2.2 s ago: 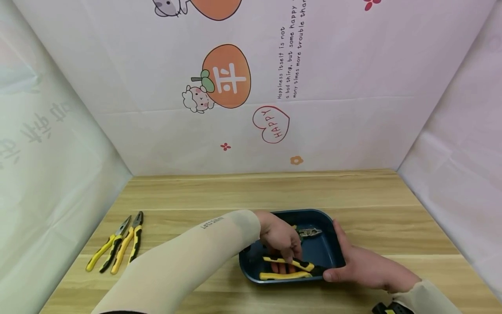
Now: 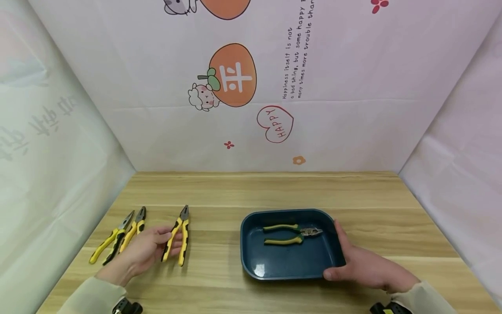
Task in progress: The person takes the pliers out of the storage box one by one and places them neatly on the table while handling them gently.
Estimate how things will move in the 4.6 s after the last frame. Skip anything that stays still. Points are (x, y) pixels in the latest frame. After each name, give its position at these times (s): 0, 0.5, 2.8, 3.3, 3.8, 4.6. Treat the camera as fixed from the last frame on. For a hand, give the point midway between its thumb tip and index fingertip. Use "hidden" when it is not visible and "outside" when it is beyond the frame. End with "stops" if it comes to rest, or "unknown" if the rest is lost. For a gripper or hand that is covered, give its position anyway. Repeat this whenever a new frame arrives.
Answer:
yellow and black combination pliers: (179, 234) (178, 235) (179, 221) stops
yellow and black needle-nose pliers: (115, 237) (115, 237) (126, 223) hidden hidden (118, 232)
left hand: (180, 231) (176, 233) (140, 233) unknown

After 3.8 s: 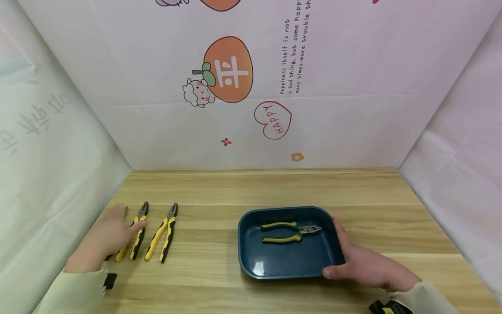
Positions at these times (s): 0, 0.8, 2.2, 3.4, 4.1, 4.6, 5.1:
green and yellow pliers: (290, 231) (290, 231) (295, 253) (300, 265) (298, 260) (279, 220) (234, 202)
left hand: (141, 212) (302, 219) (295, 241) (299, 256) (296, 252) (277, 215) (236, 202)

